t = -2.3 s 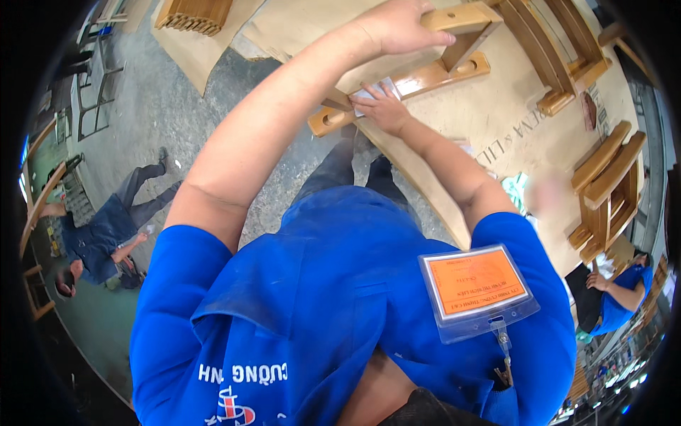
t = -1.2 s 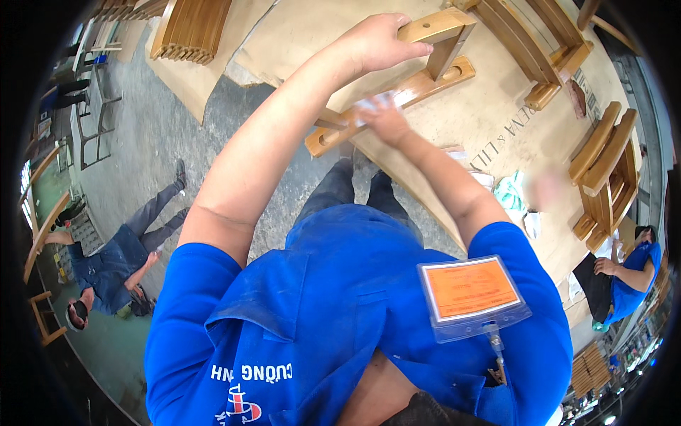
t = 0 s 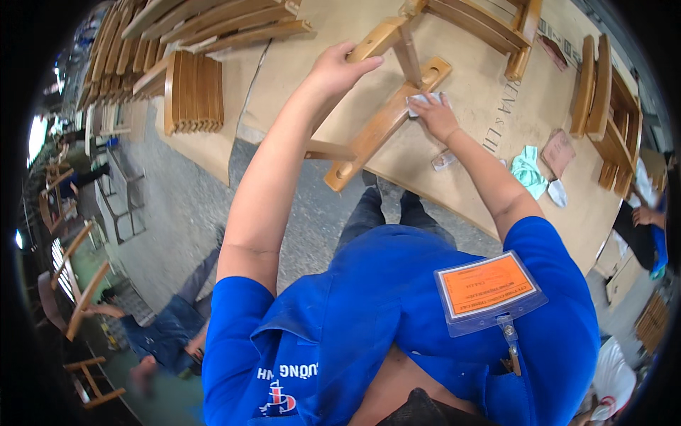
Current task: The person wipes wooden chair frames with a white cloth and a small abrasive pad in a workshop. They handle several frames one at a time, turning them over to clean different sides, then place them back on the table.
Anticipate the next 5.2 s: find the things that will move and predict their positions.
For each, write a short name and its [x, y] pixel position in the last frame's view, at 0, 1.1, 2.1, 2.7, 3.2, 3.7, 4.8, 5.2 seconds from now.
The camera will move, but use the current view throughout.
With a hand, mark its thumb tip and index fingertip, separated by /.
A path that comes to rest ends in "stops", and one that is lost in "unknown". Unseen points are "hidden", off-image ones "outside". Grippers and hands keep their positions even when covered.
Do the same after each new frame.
wooden chair side frame: [367, 106] [344, 109] [355, 110] [363, 106] [352, 102] [346, 101] [335, 88] [335, 89]
white abrasive pad: [426, 103] [420, 125] [426, 124] [413, 134] [405, 133] [413, 138] hidden hidden
left hand: [379, 61]/[364, 56] [321, 60]/[318, 65] [312, 60]/[310, 59] [317, 50]/[315, 48] [324, 48]/[318, 51] [321, 51]/[312, 51] [365, 33]/[347, 36] [369, 30]/[353, 34]
right hand: [420, 118]/[409, 105] [430, 132]/[421, 117] [413, 133]/[404, 119] [406, 144]/[397, 127] [401, 145]/[395, 130] [393, 147]/[388, 134] [429, 180]/[431, 174] [431, 185]/[432, 183]

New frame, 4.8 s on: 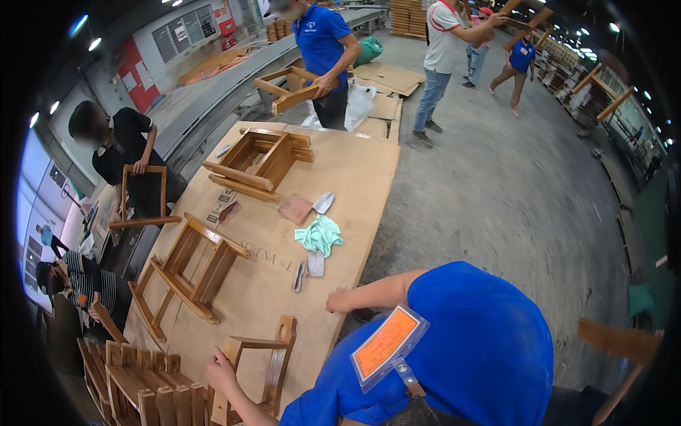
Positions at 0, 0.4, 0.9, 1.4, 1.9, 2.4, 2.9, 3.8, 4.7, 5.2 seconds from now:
wooden chair side frame: [253, 375] [254, 375] [254, 377] [255, 374] [254, 371] [244, 368] [242, 375] [247, 378] [259, 378] [221, 322]
white abrasive pad: hidden hidden hidden hidden hidden [295, 311] [299, 322] [297, 311] [262, 321] [218, 279]
left hand: [215, 348]/[220, 359] [214, 346]/[218, 356] [214, 345]/[216, 354] [216, 348]/[219, 358] [213, 352]/[217, 362] [215, 349]/[221, 361] [214, 347]/[220, 360] [217, 345]/[224, 358] [245, 347]/[242, 360] [192, 313]/[172, 319]
right hand: [335, 313]/[332, 312] [338, 311]/[339, 310] [339, 313]/[341, 312] [325, 313]/[322, 312] [302, 302]/[298, 301] [304, 321]/[292, 322] [308, 327]/[296, 330] [307, 315]/[295, 318] [251, 326]/[258, 324] [200, 271]/[206, 280]

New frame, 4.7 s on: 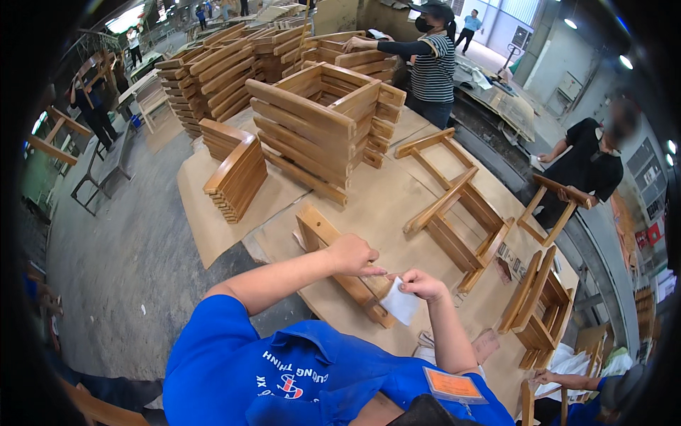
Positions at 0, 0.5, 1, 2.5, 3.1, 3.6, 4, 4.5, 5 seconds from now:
wooden chair side frame: [343, 272] [417, 268] [431, 262] [404, 161] [337, 51] [333, 68] [336, 75] [312, 3] [330, 19]
white abrasive pad: [400, 301] [461, 281] [469, 222] [435, 294] [390, 142] [374, 112] [375, 113] outside [371, 49]
left hand: [380, 275]/[366, 261] [435, 237]/[434, 209] [407, 313]/[415, 291] [337, 168]/[350, 167] [298, 62]/[305, 71] [311, 66]/[315, 73] [310, 71]/[313, 79] outside outside
right hand: [399, 288]/[398, 294] [474, 262]/[464, 266] [488, 216]/[478, 208] [451, 285]/[435, 287] [398, 141]/[394, 138] [384, 100]/[379, 104] [387, 102]/[381, 105] outside [378, 44]/[381, 36]

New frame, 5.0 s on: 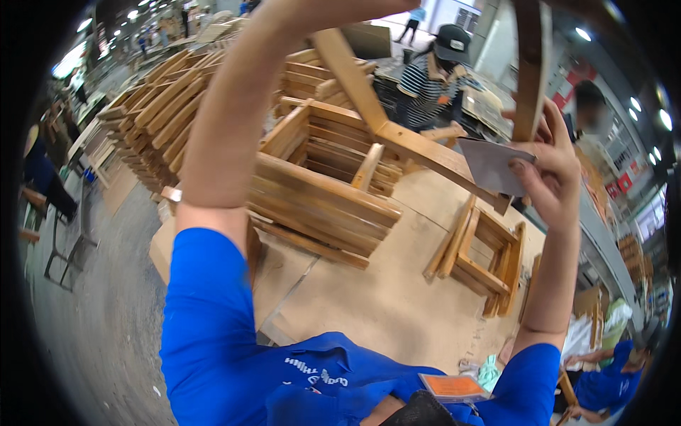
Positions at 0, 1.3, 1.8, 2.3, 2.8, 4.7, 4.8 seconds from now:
wooden chair side frame: [436, 96] [335, 130] stops
white abrasive pad: [494, 166] [375, 131] [352, 143] [352, 141] [400, 118] [498, 358] [500, 343]
wooden chair side frame: [484, 250] [484, 250] [484, 250] [484, 250] [484, 250] [517, 266] [516, 283]
left hand: outside [280, 128]/[274, 130] [275, 129]/[269, 130] [271, 130]/[270, 125] [307, 120]/[302, 98] [498, 285]/[495, 276] [494, 301]/[493, 291]
right hand: [511, 166]/[506, 143] [387, 122]/[382, 124] [361, 128]/[357, 137] [360, 127]/[355, 138] [417, 117]/[411, 115] [506, 354]/[497, 347] [514, 334]/[503, 328]

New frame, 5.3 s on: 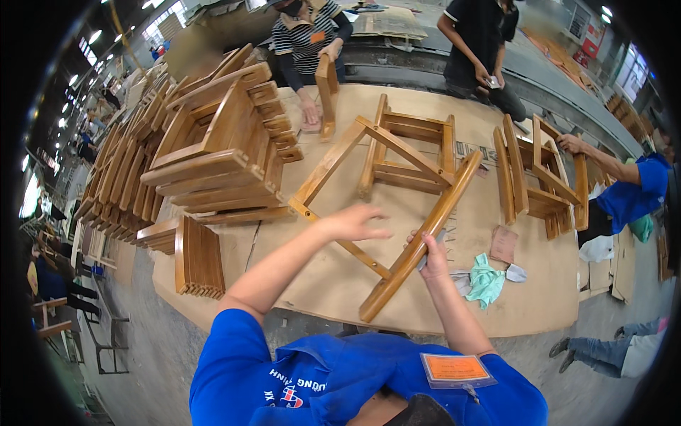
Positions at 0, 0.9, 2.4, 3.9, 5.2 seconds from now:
white abrasive pad: [428, 253] [459, 318] [390, 260] [384, 298] [385, 290]
wooden chair side frame: [378, 202] [346, 260] stops
left hand: [385, 236]/[388, 217] [363, 311]/[378, 303] [360, 287]/[357, 295] stops
right hand: [423, 234]/[420, 229] [456, 307]/[455, 307] [381, 273]/[389, 272] [380, 301]/[387, 298] [378, 285]/[386, 284]

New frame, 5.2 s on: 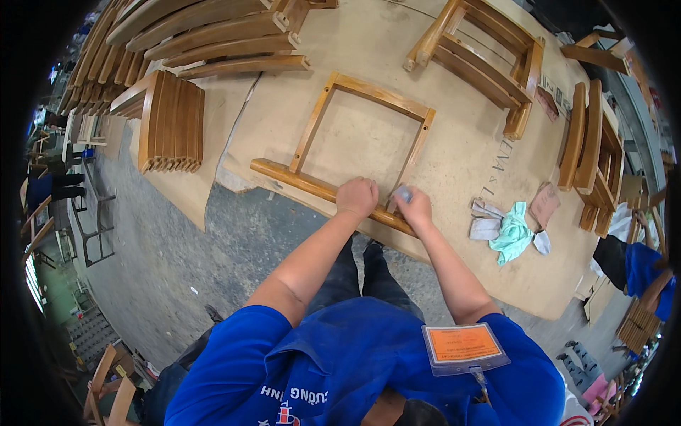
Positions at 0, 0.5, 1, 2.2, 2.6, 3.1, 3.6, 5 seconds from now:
white abrasive pad: [402, 195] [419, 165] [426, 145] [432, 138] [425, 144] [437, 115] [440, 102] [316, 153]
left hand: [373, 183]/[368, 190] [373, 184]/[367, 191] [372, 184]/[365, 191] [373, 185]/[366, 192] [375, 182]/[368, 189] [375, 183]/[369, 191] [376, 184]/[369, 191] [273, 148]/[267, 140]
right hand: [395, 187]/[405, 187] [410, 163]/[419, 171] [416, 143]/[426, 151] [423, 125]/[435, 133] [418, 132]/[431, 138] [426, 107]/[439, 112] [428, 105]/[441, 113] [324, 165]/[303, 164]

